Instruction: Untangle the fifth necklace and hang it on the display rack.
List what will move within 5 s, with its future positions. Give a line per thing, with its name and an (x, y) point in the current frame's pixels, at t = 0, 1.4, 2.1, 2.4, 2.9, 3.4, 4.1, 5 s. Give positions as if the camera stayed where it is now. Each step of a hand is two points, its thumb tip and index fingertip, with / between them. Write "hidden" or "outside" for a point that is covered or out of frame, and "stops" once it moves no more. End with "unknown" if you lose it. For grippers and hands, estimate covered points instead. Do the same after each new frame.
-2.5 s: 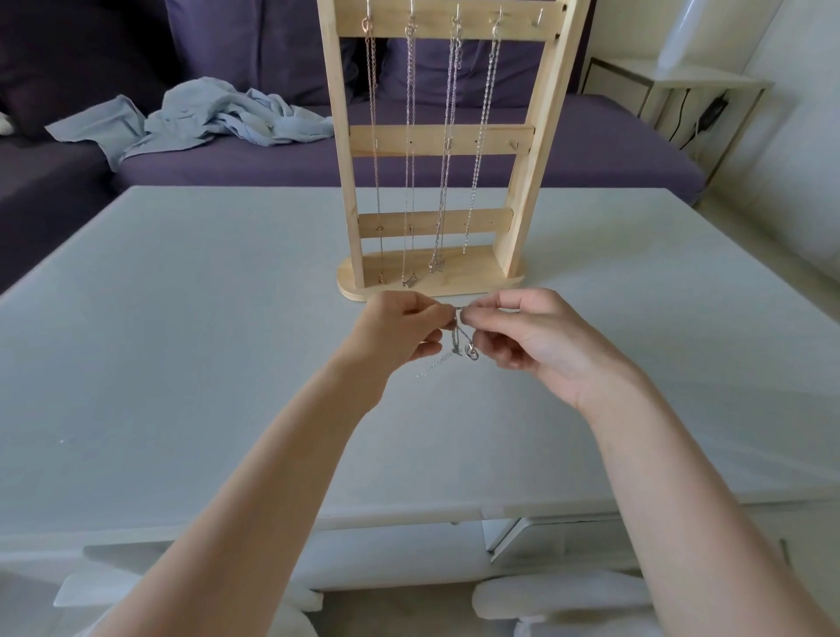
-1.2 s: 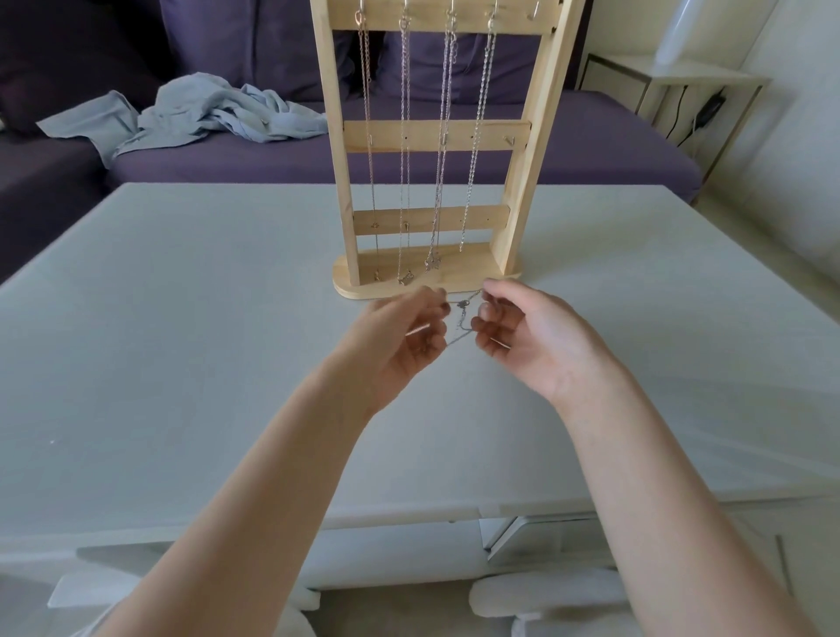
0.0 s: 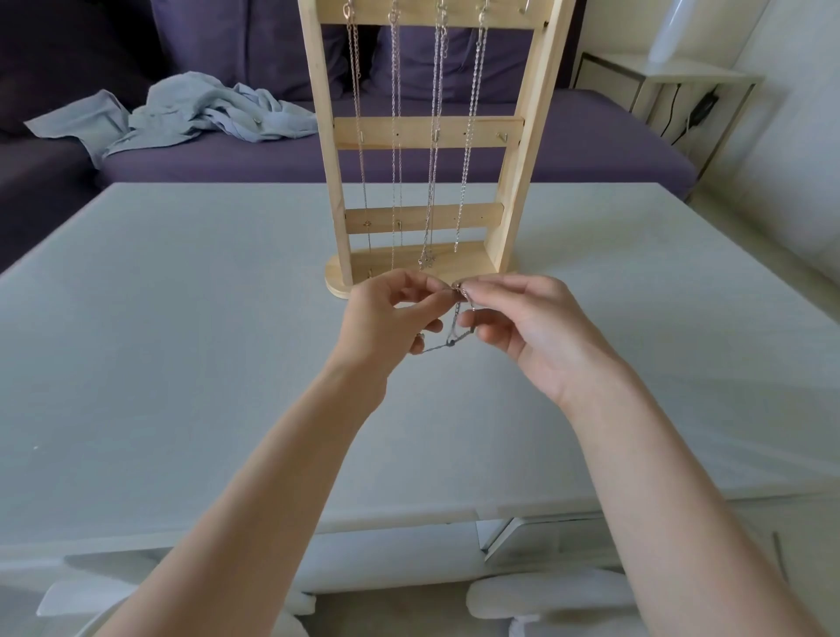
silver necklace with heart pendant: (455, 322) (460, 321) (467, 322) (460, 313) (464, 339) (466, 337) (467, 330) (462, 320)
left hand: (455, 292)/(450, 296) (455, 280)/(452, 287) (465, 293)/(454, 285) (470, 298)/(461, 295) (463, 323)/(465, 329) (466, 316)/(461, 327) (466, 302)/(468, 312) (443, 297)/(442, 304)
right hand: (459, 290)/(456, 287) (463, 287)/(465, 283) (461, 290)/(466, 292) (459, 292)/(465, 292) (471, 322)/(474, 315) (476, 325)/(471, 321) (473, 307)/(472, 305) (464, 320)/(464, 309)

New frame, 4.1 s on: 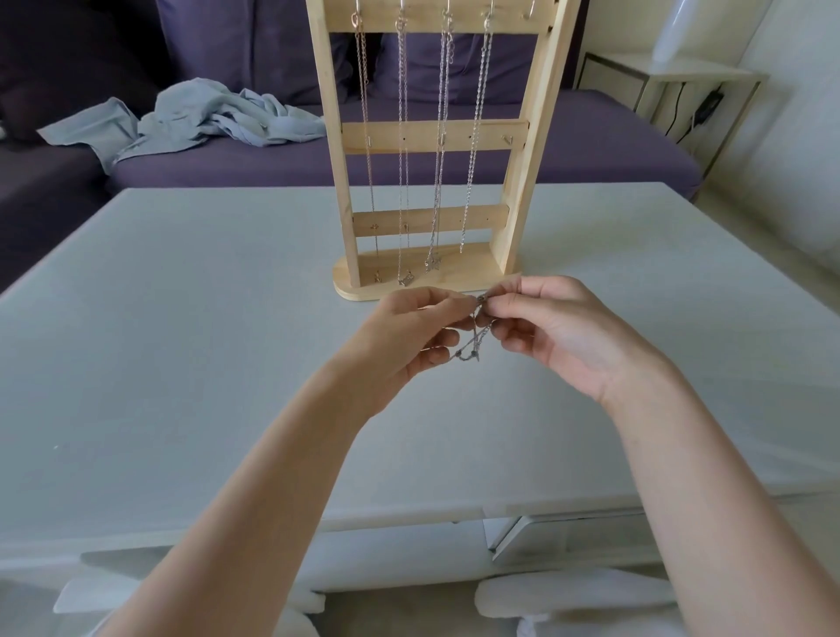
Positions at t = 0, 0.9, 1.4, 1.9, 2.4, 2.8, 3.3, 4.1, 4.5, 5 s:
silver necklace with heart pendant: (475, 331) (470, 320) (466, 332) (467, 311) (466, 313) (461, 318) (451, 306) (455, 307) (454, 307) (472, 312)
left hand: (474, 303)/(475, 313) (451, 299)/(450, 305) (457, 308)/(460, 316) (453, 298)/(450, 300) (457, 296)/(455, 307) (457, 287)/(453, 298) (428, 279)/(432, 283) (447, 268)/(448, 281) (437, 284)/(443, 291) (466, 278)/(469, 288)
right hand: (481, 308)/(480, 306) (471, 320)/(472, 310) (474, 306)/(481, 305) (477, 295)/(488, 291) (480, 299)/(493, 295) (462, 328)/(470, 320) (495, 304)/(486, 301) (449, 323)/(453, 326) (472, 314)/(460, 337) (480, 303)/(464, 301)

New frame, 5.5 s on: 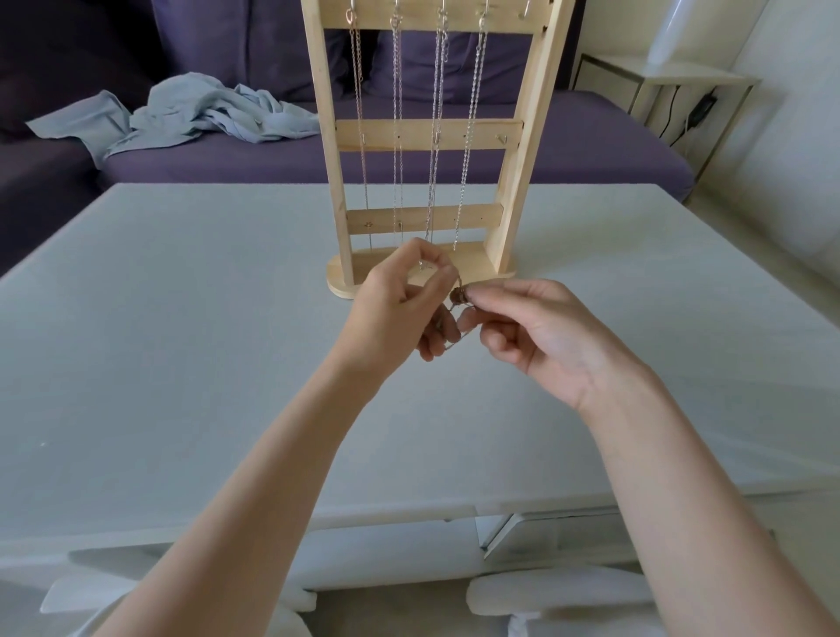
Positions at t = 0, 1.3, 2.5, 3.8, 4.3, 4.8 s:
silver necklace with heart pendant: (459, 305) (461, 304) (457, 331) (470, 313) (469, 336) (460, 357)
left hand: (450, 266)/(451, 279) (470, 317)/(460, 316) (441, 285)/(445, 305) (430, 286)/(430, 302) (461, 298)/(460, 301) (465, 316)/(461, 311)
right hand: (464, 294)/(456, 301) (483, 280)/(477, 279) (475, 311)/(465, 305) (482, 288)/(480, 301) (484, 291)/(485, 297) (483, 297)/(471, 302)

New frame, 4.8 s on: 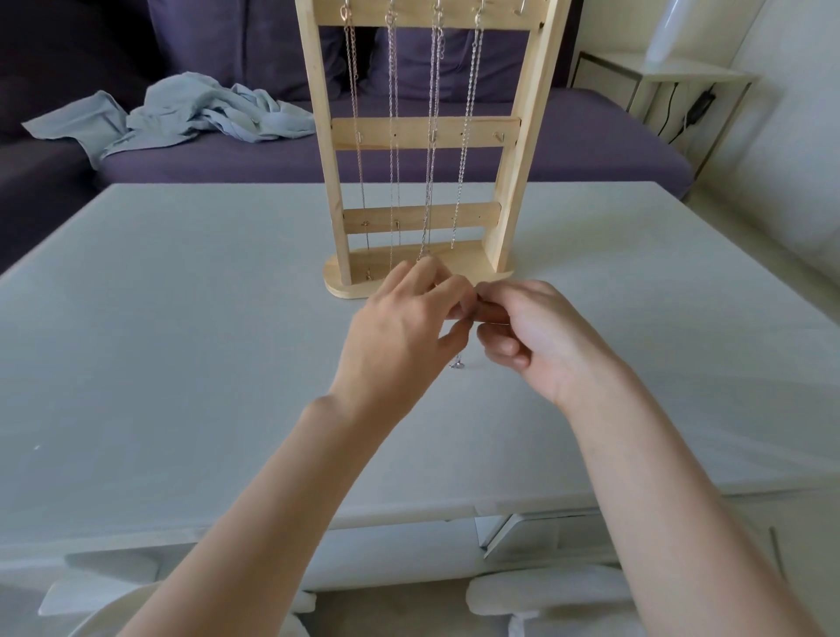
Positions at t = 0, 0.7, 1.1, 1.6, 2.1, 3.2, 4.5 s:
silver necklace with heart pendant: (458, 357) (438, 335) (441, 348) (443, 351) (440, 369) (443, 385) (425, 396)
left hand: (462, 316)/(459, 311) (448, 304)/(443, 308) (444, 300)/(456, 313) (435, 303)/(452, 314) (438, 325)/(443, 348) (446, 346)/(440, 328) (411, 363)/(412, 356)
right hand: (480, 296)/(469, 302) (454, 298)/(449, 301) (453, 305)/(450, 308) (437, 314)/(444, 306) (433, 340)/(450, 342) (431, 355)/(452, 355) (413, 360)/(418, 360)

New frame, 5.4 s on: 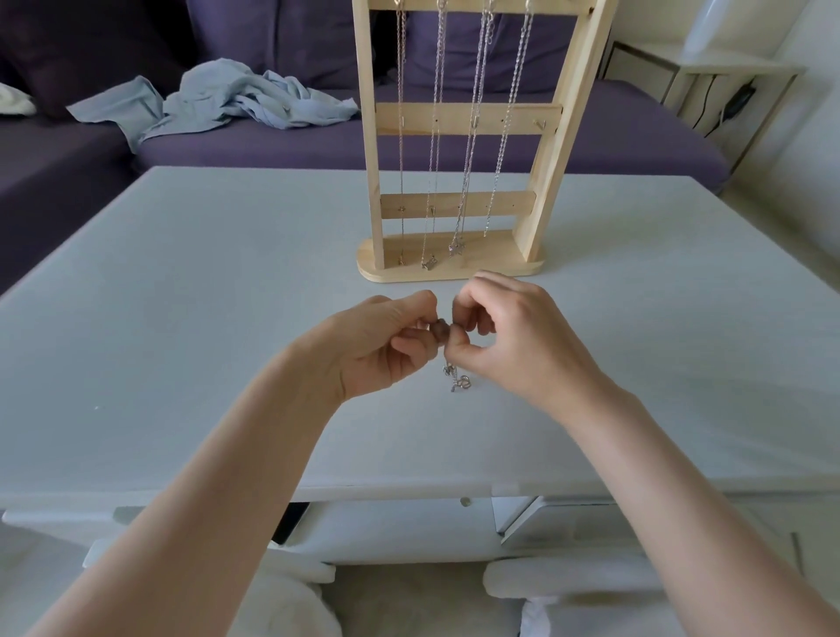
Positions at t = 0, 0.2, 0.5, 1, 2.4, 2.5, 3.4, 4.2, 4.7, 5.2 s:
silver necklace with heart pendant: (451, 366) (441, 363) (444, 366) (448, 366) (462, 364) (462, 366) (451, 347) (450, 354) stops
left hand: (436, 321)/(440, 313) (435, 317)/(439, 316) (445, 323)/(454, 325) (444, 330)/(441, 332) (458, 331)/(455, 328) (455, 337)/(452, 336) (458, 304)/(453, 306) (449, 317)/(452, 336) (453, 321)/(449, 304) (441, 317)/(440, 319)
right hand: (454, 328)/(464, 324) (439, 320)/(448, 316) (448, 318)/(452, 322) (444, 336)/(450, 338) (460, 333)/(462, 334) (462, 339)/(460, 336) (461, 303)/(463, 302) (448, 324)/(452, 323) (446, 330)/(452, 328) (442, 323)/(441, 318)

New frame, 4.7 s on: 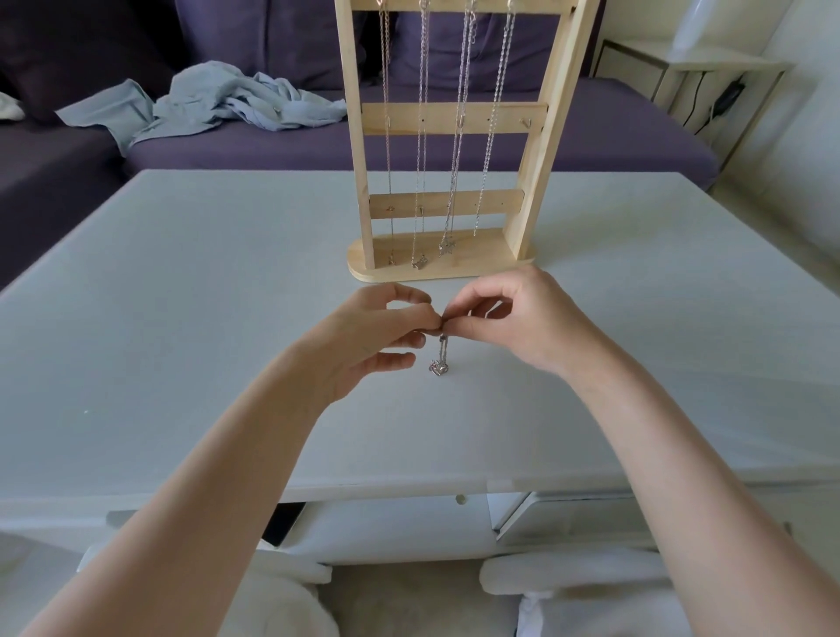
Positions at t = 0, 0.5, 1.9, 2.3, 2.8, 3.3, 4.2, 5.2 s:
silver necklace with heart pendant: (441, 355) (437, 352) (419, 327) (460, 345) (466, 324) (468, 321) (427, 315) (471, 299)
left hand: (443, 319)/(438, 303) (430, 316)/(429, 318) (452, 290)/(441, 292) (471, 309)/(461, 312) (457, 275)/(455, 285) (470, 319)/(473, 308) (424, 276)/(426, 277) (469, 282)/(471, 290)
right hand: (434, 328)/(441, 326) (431, 322)/(430, 317) (440, 279)/(442, 283) (466, 290)/(465, 295) (476, 294)/(474, 294) (494, 279)/(492, 280) (482, 301)/(484, 278) (498, 265)/(506, 268)

